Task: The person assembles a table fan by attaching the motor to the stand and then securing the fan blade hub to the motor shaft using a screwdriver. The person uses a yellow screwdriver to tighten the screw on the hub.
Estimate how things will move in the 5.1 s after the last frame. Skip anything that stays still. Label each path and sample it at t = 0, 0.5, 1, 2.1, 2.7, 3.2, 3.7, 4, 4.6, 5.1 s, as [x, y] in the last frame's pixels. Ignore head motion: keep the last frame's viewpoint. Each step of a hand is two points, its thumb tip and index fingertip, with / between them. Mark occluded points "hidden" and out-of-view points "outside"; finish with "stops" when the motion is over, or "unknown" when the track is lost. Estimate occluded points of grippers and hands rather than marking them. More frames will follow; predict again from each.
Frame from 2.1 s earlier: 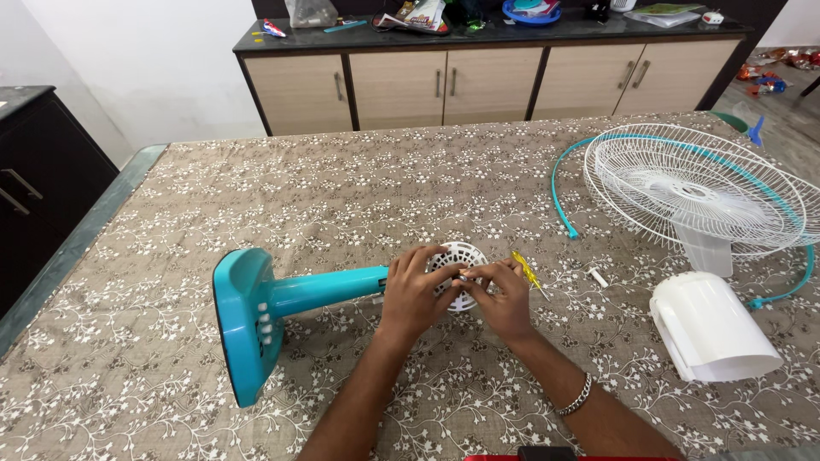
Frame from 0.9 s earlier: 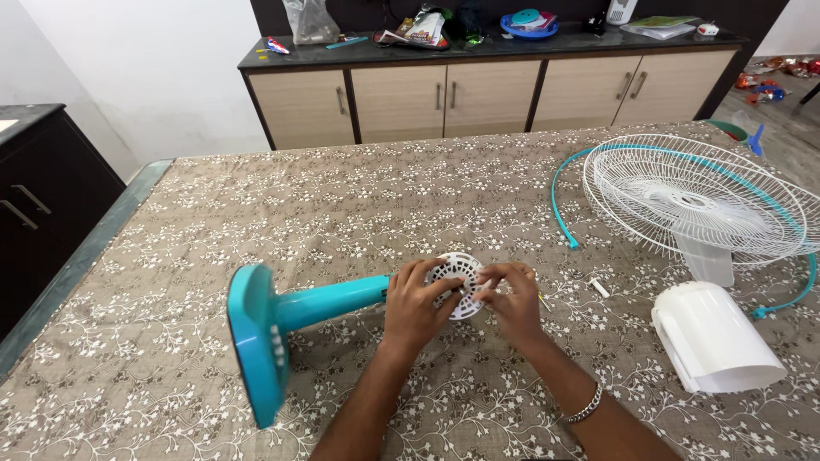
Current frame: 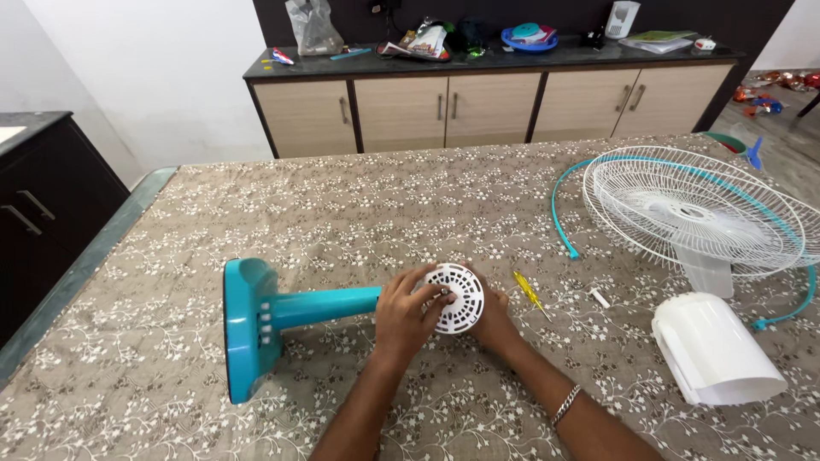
left hand: [448, 299]/[441, 292] [470, 315]/[459, 299] [471, 316]/[460, 296] [469, 315]/[461, 299] stops
right hand: [448, 321]/[461, 271] [462, 314]/[472, 273] stops

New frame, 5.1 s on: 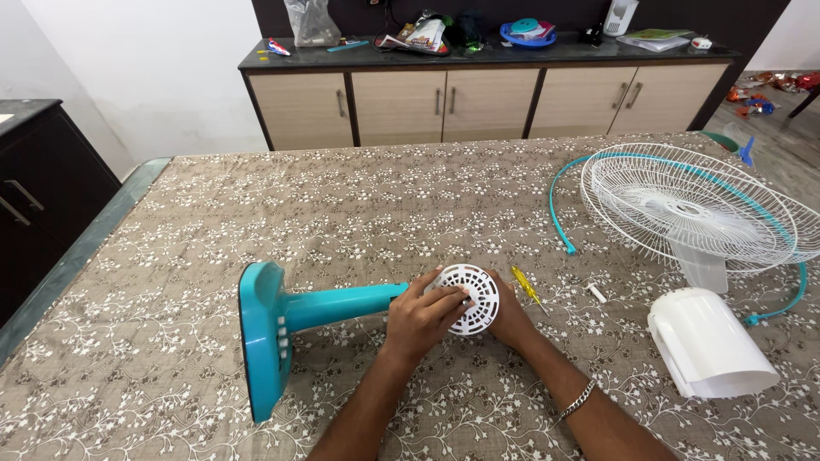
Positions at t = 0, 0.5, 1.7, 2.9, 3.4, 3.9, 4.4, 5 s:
right hand: [463, 309]/[473, 274] [529, 278]/[536, 256] [575, 281]/[573, 278] [573, 274]/[570, 267] [516, 261]/[508, 266] [474, 283]/[481, 291] stops

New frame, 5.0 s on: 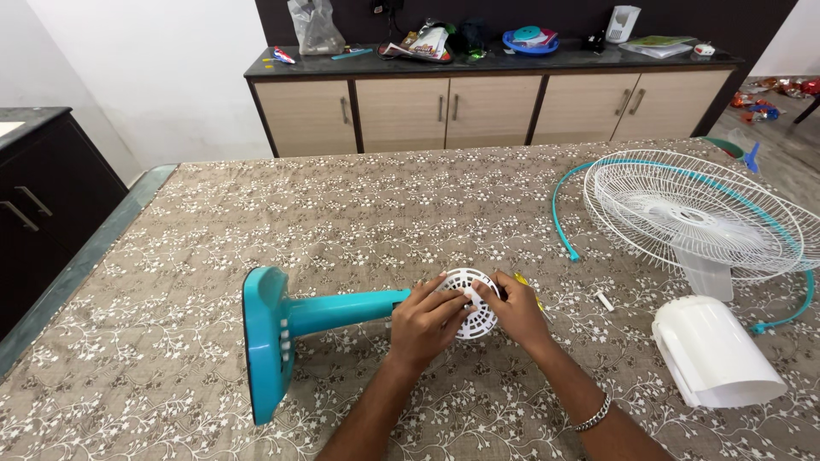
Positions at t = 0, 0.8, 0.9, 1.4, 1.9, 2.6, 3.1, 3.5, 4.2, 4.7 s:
right hand: [477, 285]/[486, 299] [508, 266]/[503, 261] [508, 268]/[500, 258] [483, 282]/[477, 273] [478, 282]/[478, 271] [477, 292]/[472, 287] [472, 293]/[471, 289] [471, 296]/[470, 287] stops

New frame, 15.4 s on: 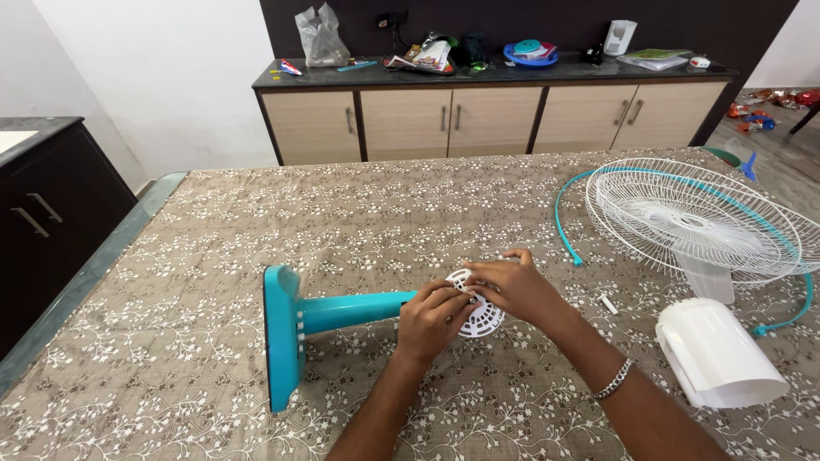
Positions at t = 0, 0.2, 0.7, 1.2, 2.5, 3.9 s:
left hand: [475, 305]/[468, 295] [476, 306]/[468, 295] [476, 306]/[468, 297] [478, 308]/[470, 298] [470, 305]/[469, 289] [481, 334]/[463, 283]
right hand: [471, 294]/[474, 287] [467, 295]/[473, 287] [470, 287]/[469, 271] [585, 279]/[581, 268] [585, 289]/[587, 286] [497, 300]/[494, 292]

